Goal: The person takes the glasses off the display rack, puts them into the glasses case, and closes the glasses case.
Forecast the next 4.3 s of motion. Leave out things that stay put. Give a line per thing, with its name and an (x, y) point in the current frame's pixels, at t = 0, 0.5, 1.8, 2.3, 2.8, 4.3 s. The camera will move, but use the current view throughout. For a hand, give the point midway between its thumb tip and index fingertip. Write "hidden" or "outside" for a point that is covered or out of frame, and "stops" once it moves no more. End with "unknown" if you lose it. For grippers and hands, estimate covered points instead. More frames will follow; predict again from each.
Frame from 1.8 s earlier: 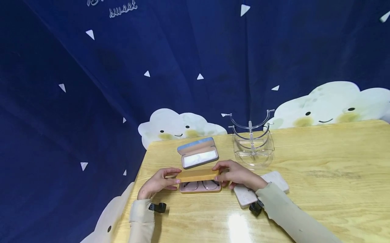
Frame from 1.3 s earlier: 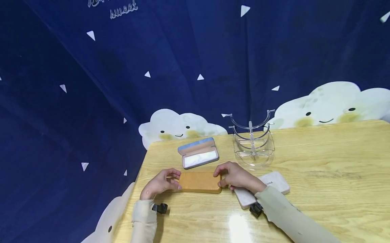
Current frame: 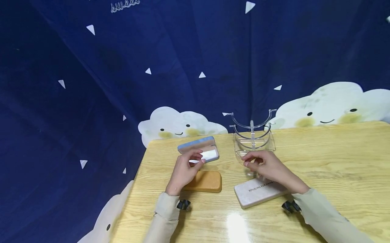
left hand: (206, 156) (216, 153) (239, 148) (240, 151) (238, 144) (235, 140)
right hand: (245, 163) (261, 154) (275, 148) (274, 149) (275, 145) (280, 142)

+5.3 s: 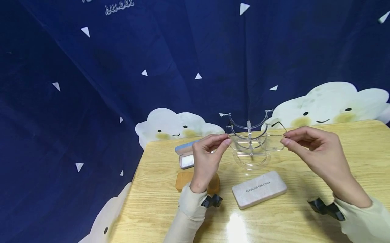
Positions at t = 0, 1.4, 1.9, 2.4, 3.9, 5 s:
right hand: (286, 139) (282, 137) (281, 138) (280, 142) (279, 144) (275, 141)

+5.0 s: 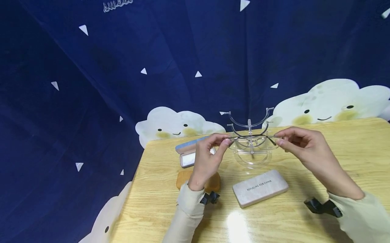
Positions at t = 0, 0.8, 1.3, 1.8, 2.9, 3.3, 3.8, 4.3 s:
thin metal-framed glasses: (253, 141) (224, 145) (201, 152) (198, 154) stops
blue glasses case: (187, 153) (187, 153) (187, 153) (187, 153) (187, 153) (187, 153) (196, 151) (196, 153)
left hand: (232, 139) (204, 146) (188, 152) (184, 155) (185, 158) (185, 157) (178, 148) (181, 148)
right hand: (276, 139) (243, 144) (221, 146) (212, 147) (211, 152) (211, 151) (214, 142) (211, 142)

